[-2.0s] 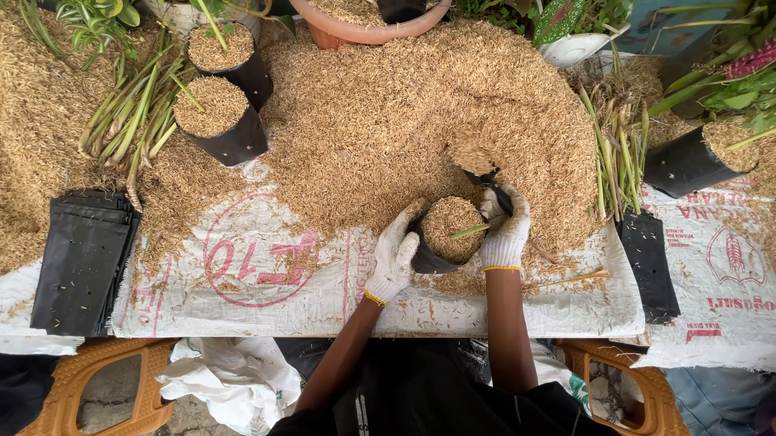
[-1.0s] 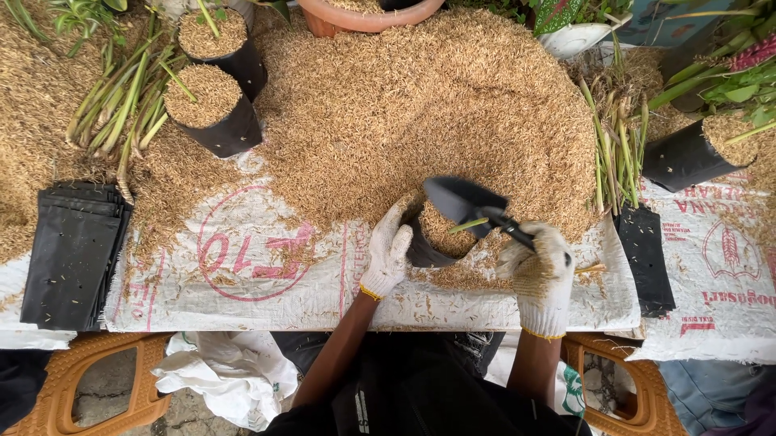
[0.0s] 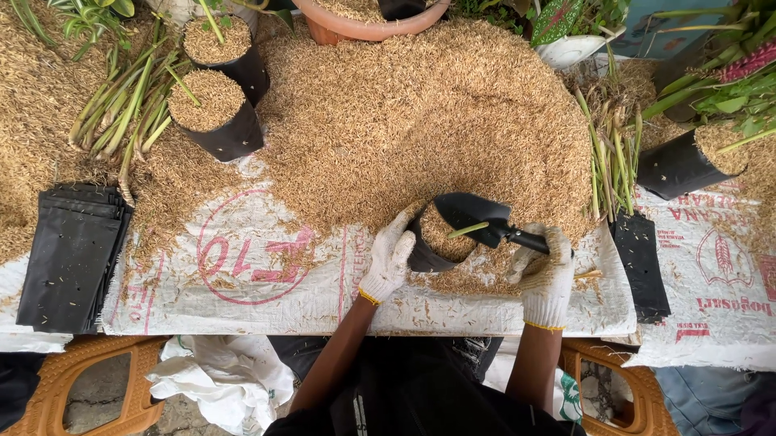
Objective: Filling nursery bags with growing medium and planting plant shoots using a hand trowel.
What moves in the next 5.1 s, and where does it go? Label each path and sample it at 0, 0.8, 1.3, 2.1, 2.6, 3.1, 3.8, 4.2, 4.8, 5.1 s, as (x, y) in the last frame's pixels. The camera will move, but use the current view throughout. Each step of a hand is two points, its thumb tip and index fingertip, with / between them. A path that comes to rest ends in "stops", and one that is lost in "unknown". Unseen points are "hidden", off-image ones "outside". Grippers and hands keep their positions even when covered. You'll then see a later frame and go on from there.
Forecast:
black hand trowel: (491, 225) (525, 218) (481, 191) (508, 227) (501, 213) (513, 212) (507, 230) (503, 214) (483, 211) (495, 214)
left hand: (415, 230)/(422, 202) (418, 229)/(423, 201) (421, 228)/(424, 198) (417, 232)/(418, 200) (421, 231)/(415, 199) (439, 268)/(438, 211) (446, 255)/(449, 202) (448, 254)/(447, 202) (427, 177)/(440, 166) (446, 161)/(462, 158)
right hand: (564, 233)/(539, 232) (572, 227)/(553, 224) (512, 186)/(497, 184) (573, 236)/(544, 226) (571, 237)/(550, 224) (573, 231)/(555, 225) (569, 232)/(544, 227) (571, 219)/(539, 215) (548, 204)/(526, 206) (555, 206)/(543, 212)

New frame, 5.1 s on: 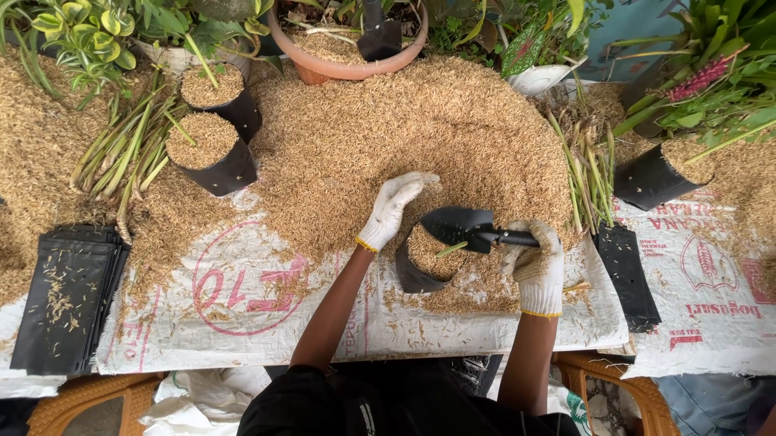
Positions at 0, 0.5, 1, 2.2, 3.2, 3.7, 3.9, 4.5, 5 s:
black hand trowel: (478, 231) (524, 232) (496, 222) (487, 236) (421, 227) (453, 176) (495, 181) (473, 222) (496, 232)
black nursery bag with husks and a green shoot: (430, 256) (435, 251) (432, 253) (418, 268) (329, 273) (361, 259) (401, 231) (419, 235) (421, 232)
left hand: (425, 184)/(440, 180) (442, 217)/(442, 207) (441, 232)/(428, 211) (418, 233)/(416, 242) (286, 250)/(281, 275) (323, 229)/(317, 257) (361, 200)/(367, 223) (427, 207)/(414, 204) (403, 213)/(389, 230)
right hand: (532, 220)/(522, 226) (567, 240)/(564, 237) (501, 247)/(507, 220) (498, 265)/(507, 251) (415, 237)/(420, 249) (465, 190)/(469, 209) (506, 201)/(501, 210) (507, 236)/(507, 232) (515, 221)/(507, 225)

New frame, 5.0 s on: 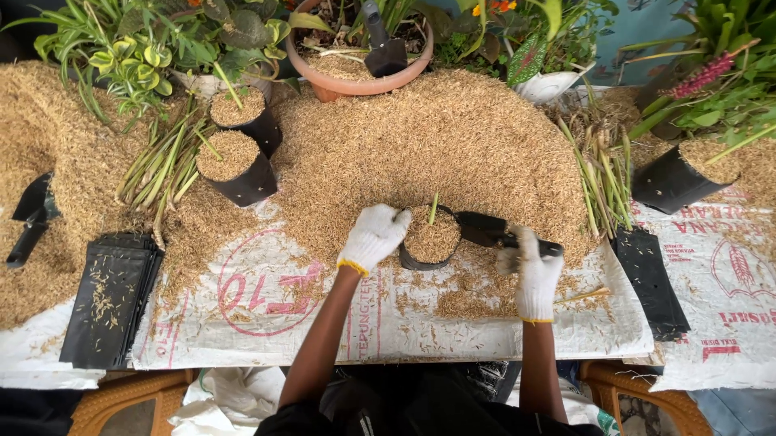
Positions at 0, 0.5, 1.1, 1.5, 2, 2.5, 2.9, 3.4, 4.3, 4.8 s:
black hand trowel: (500, 235) (507, 226) (478, 220) (483, 225) (493, 225) (479, 234) (464, 231) (468, 224) (461, 217) (453, 200)
black nursery bag with husks and a green shoot: (428, 237) (427, 237) (422, 245) (420, 247) (418, 246) (418, 246) (415, 246) (416, 248) (415, 251) (426, 247)
left hand: (409, 219)/(397, 236) (418, 215)/(406, 223) (429, 222)/(425, 214) (432, 218)/(424, 207) (417, 212)/(414, 203) (418, 211)/(414, 213) (413, 217)/(411, 210) (417, 224)/(394, 235) (404, 218)/(376, 232) (413, 220)/(389, 210)
right hand: (517, 224)/(512, 228) (521, 219)/(519, 227) (511, 230)/(506, 233) (509, 228)/(511, 235) (513, 223)/(508, 226) (490, 239)/(501, 237) (480, 248)/(484, 242) (500, 229)/(486, 220) (497, 214)/(484, 212) (487, 193)/(483, 192)

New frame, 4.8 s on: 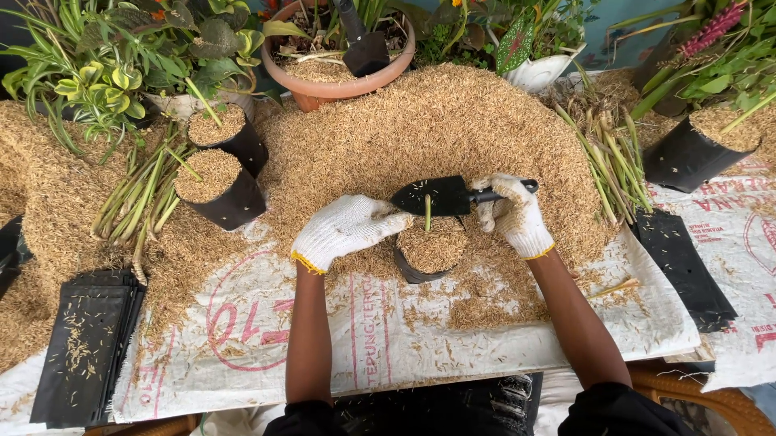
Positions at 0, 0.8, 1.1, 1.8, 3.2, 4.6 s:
black hand trowel: (456, 196) (493, 181) (469, 181) (479, 179) (463, 202) (474, 176)
left hand: (413, 218)/(386, 213) (433, 207)/(411, 200) (426, 210)/(418, 202) (408, 195)/(401, 192) (415, 225)/(398, 223) (413, 220)/(396, 213)
right hand: (493, 184)/(488, 184) (515, 174)/(508, 178) (480, 177)/(478, 178) (516, 178)/(504, 176) (489, 202)/(487, 205) (495, 186)/(494, 185)

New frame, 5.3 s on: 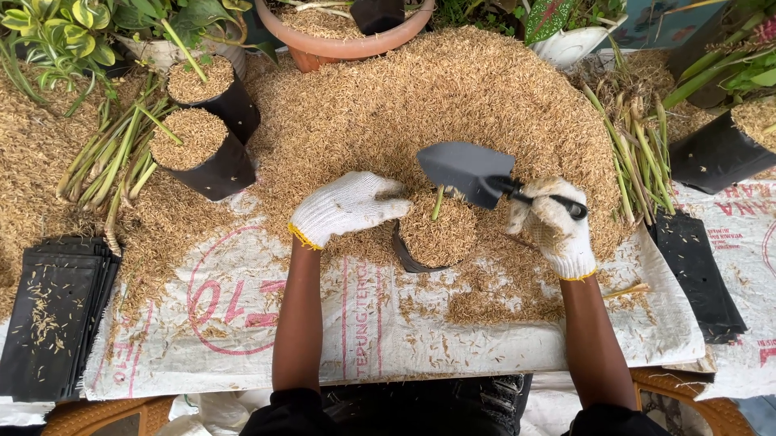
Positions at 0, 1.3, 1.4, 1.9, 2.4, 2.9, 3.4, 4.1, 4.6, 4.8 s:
black hand trowel: (490, 179) (508, 221) (497, 228) (512, 202) (480, 189) (433, 185) (453, 136) (522, 319) (488, 320) (473, 311)
left hand: (419, 203)/(401, 187) (426, 207)/(412, 189) (425, 209)/(410, 189) (423, 199)/(408, 186) (389, 170)/(380, 178) (383, 167)/(368, 188) (384, 177)/(367, 176) (416, 185)/(416, 169) (411, 204)/(417, 190) (393, 206)/(401, 189)
right hand: (525, 204)/(519, 200) (559, 206)/(548, 211) (559, 212)/(548, 213) (564, 196)/(568, 196) (526, 186)/(519, 184) (463, 153)/(455, 146) (502, 130)/(484, 125) (569, 335)/(548, 333) (524, 356)/(511, 339) (505, 341)/(491, 327)

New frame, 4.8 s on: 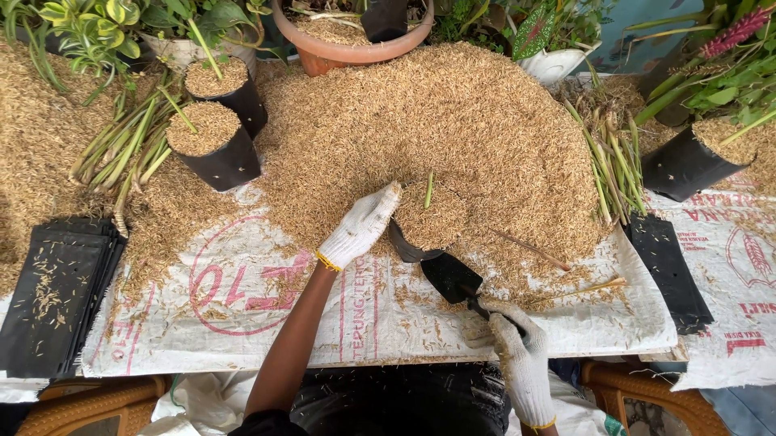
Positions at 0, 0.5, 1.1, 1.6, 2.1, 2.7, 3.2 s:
black hand trowel: (464, 289) (396, 287) (260, 224) (270, 227) (280, 223) (292, 231) (318, 228)
black nursery bag with husks and a green shoot: (428, 222) (335, 230) (191, 201) (214, 194) (204, 191) stops
left hand: (392, 195)/(399, 182) (293, 213)/(299, 191) (151, 195)/(111, 186) (169, 178)/(160, 181) (243, 208)/(162, 190) (243, 213)/(174, 206) (253, 217)/(159, 196)
right hand: (493, 316)/(481, 305) (431, 311)/(414, 298) (279, 224)/(271, 220) (277, 243)/(269, 236) (293, 248)/(285, 236) (308, 252)/(301, 239) (345, 249)/(338, 237)

